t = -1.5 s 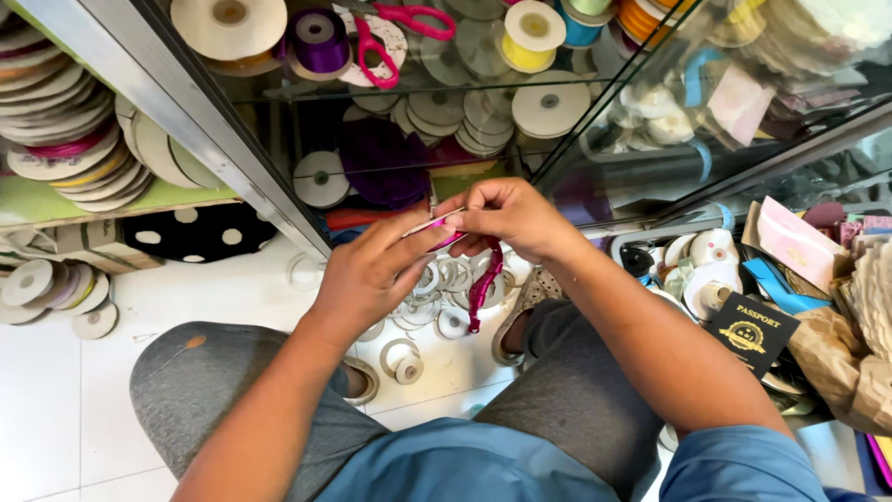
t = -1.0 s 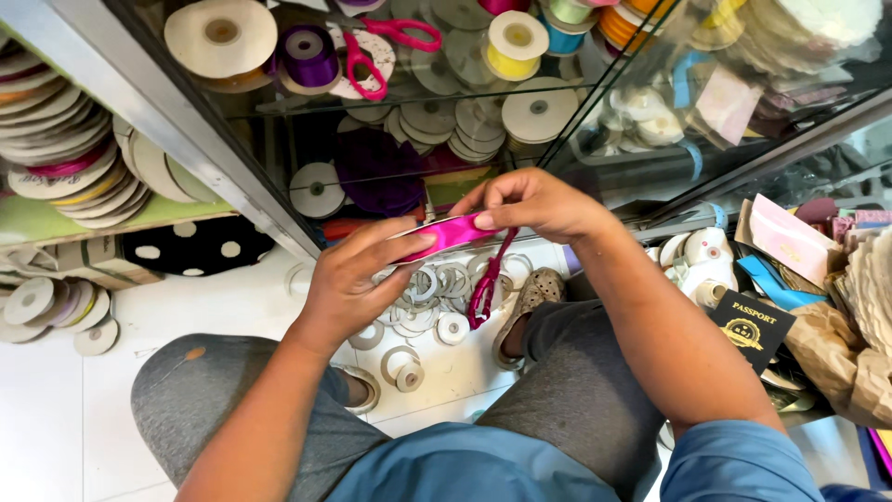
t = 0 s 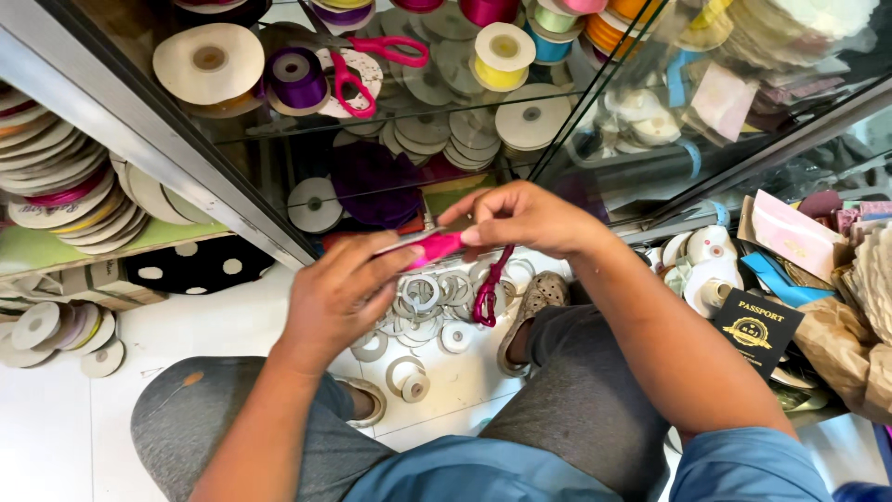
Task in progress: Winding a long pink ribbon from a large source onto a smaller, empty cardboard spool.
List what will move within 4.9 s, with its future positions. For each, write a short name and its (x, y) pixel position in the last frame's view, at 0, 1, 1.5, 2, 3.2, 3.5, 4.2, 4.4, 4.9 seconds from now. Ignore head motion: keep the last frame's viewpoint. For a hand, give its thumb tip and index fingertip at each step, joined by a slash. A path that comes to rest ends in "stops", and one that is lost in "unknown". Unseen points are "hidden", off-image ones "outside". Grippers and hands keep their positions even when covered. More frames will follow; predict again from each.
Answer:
cardboard spool of pink ribbon: (425, 251) (361, 264) (375, 254) (406, 264) (416, 270) (419, 266) (408, 265) (409, 254) (413, 262)
left hand: (394, 277)/(413, 256) (349, 284)/(370, 253) (361, 277)/(374, 251) (380, 280)/(399, 264) (421, 286)/(422, 247) (411, 285)/(414, 246) (415, 294)/(400, 246) (403, 276)/(403, 236) (403, 282)/(410, 243)
right hand: (462, 238)/(479, 244) (477, 243)/(449, 214) (424, 241)/(421, 246) (429, 262)/(444, 267) (424, 266)/(439, 263) (449, 257)/(464, 252) (447, 241)/(461, 243) (435, 245)/(455, 245) (445, 246)/(461, 242)

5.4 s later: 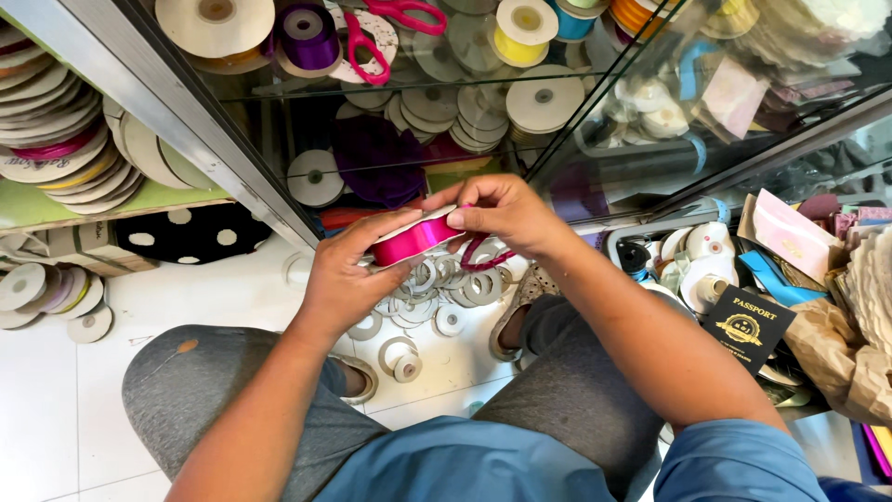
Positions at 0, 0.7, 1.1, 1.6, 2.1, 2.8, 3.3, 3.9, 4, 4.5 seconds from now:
left hand: (417, 262)/(412, 216) (410, 260)/(417, 221) (416, 258)/(414, 214) (419, 257)/(419, 209) (417, 259)/(422, 213) (415, 251)/(404, 203) (421, 261)/(419, 212) (401, 256)/(380, 208) (415, 253)/(404, 205) (417, 258)/(417, 213)
right hand: (446, 221)/(461, 221) (445, 229)/(463, 224) (462, 213)/(481, 211) (430, 229)/(451, 226) (470, 215)/(485, 211) (447, 210)/(465, 210) (461, 218)/(479, 214) (453, 208)/(462, 213) (451, 205)/(469, 205) (461, 217)/(483, 214)

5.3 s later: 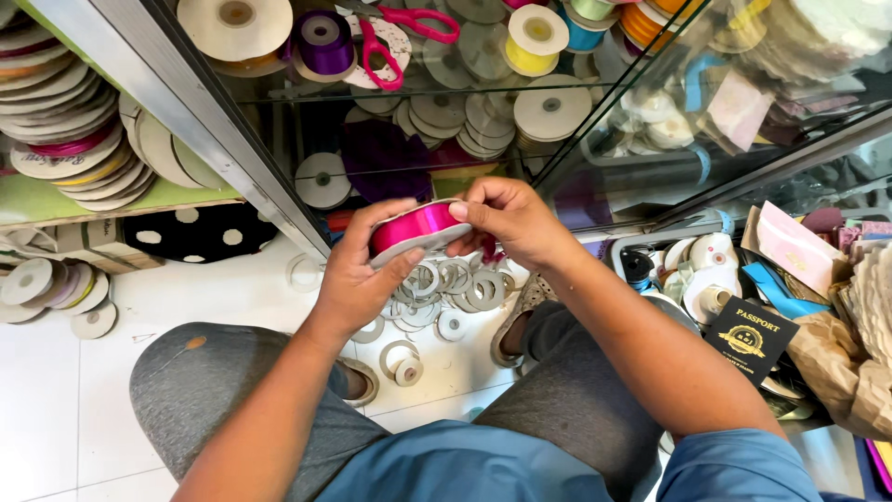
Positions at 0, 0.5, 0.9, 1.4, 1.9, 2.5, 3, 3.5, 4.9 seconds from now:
cardboard spool of pink ribbon: (418, 231) (396, 212) (326, 183) (389, 209) (412, 230) (413, 232) (422, 233) (444, 238) (436, 232)
left hand: (415, 251)/(404, 202) (389, 236)/(398, 216) (328, 200)/(324, 171) (382, 228)/(390, 210) (399, 243)/(412, 232) (404, 255)/(407, 232) (413, 255)/(408, 232) (422, 255)/(439, 242) (415, 263)/(407, 232)
right hand: (453, 209)/(470, 220) (474, 257)/(465, 211) (484, 358)/(480, 341) (490, 250)/(465, 225) (450, 210)/(456, 231) (465, 223)/(484, 241) (458, 216)/(476, 235) (479, 224)/(497, 231) (496, 214)/(506, 221)

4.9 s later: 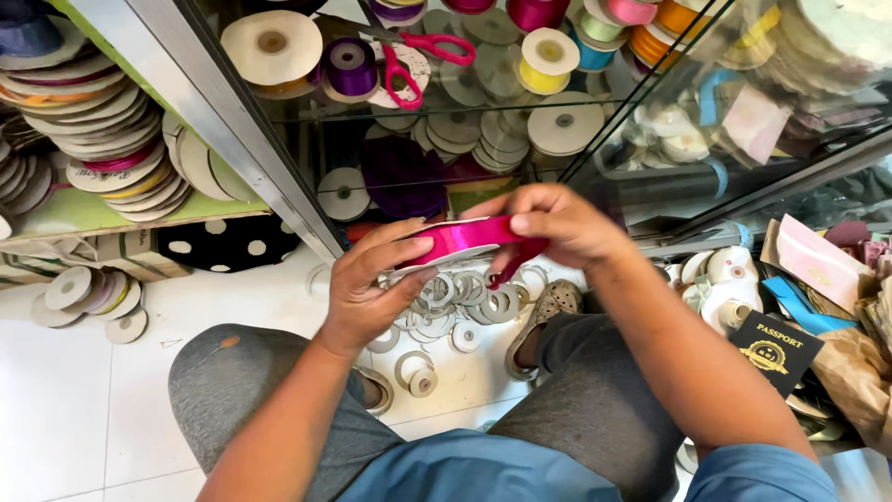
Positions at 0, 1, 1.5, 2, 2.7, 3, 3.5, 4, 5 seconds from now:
left hand: (433, 272)/(425, 243) (436, 265)/(427, 235) (445, 258)/(457, 239) (432, 268)/(427, 237) (431, 259)/(439, 229) (433, 265)/(425, 233) (451, 263)/(467, 238) (438, 271)/(432, 237) (430, 265)/(422, 234)
right hand: (511, 227)/(520, 233) (492, 226)/(499, 234) (470, 233)/(486, 238) (499, 226)/(509, 231) (511, 214)/(524, 219) (492, 220)/(491, 232) (479, 238)/(494, 238) (490, 226)/(495, 233) (494, 223)/(496, 233)

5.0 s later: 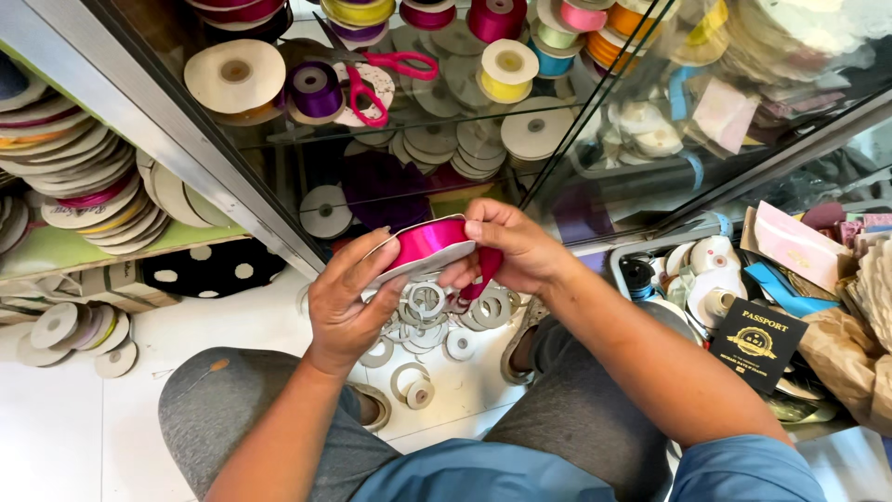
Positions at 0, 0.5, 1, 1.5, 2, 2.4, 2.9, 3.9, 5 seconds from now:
left hand: (403, 277)/(392, 247) (419, 280)/(436, 256) (404, 284)/(394, 251) (418, 278)/(430, 249) (407, 279)/(395, 245) (410, 279)/(427, 256) (410, 296)/(397, 271) (408, 292)/(396, 263) (405, 286)/(384, 250)

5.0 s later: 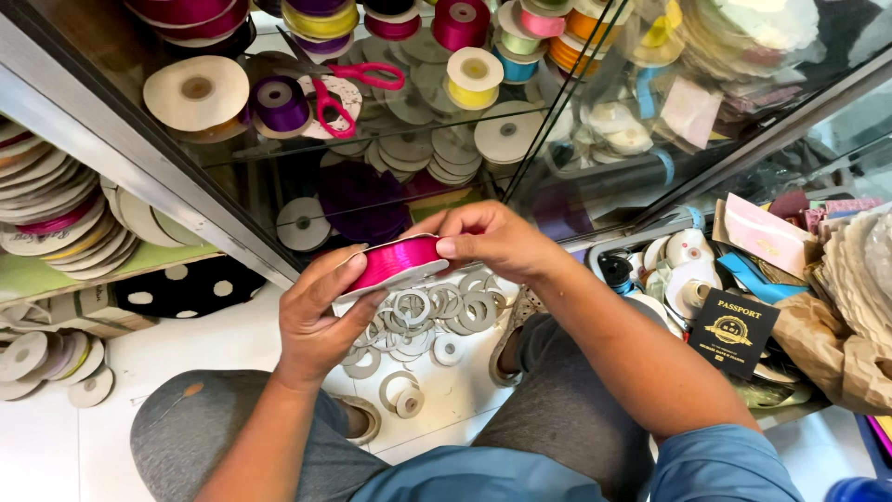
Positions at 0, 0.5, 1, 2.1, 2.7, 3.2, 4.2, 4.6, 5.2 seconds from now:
cardboard spool of pink ribbon: (394, 265) (396, 252) (412, 261) (412, 260) (404, 259) (396, 245) (412, 253) (416, 259) (398, 259)
left hand: (382, 294)/(358, 259) (384, 281)/(359, 242) (390, 288)/(399, 264) (390, 290)/(395, 259) (379, 289)/(380, 259) (381, 268)/(378, 238) (393, 273)/(406, 260) (405, 290)/(422, 274) (388, 288)/(386, 258)
right hand: (437, 248)/(447, 253) (435, 235)/(449, 241) (437, 243)/(449, 252) (444, 247)/(447, 241) (442, 239)/(444, 241) (426, 234)/(430, 230) (428, 230)/(439, 215) (442, 236)/(440, 224) (435, 249)/(428, 219)

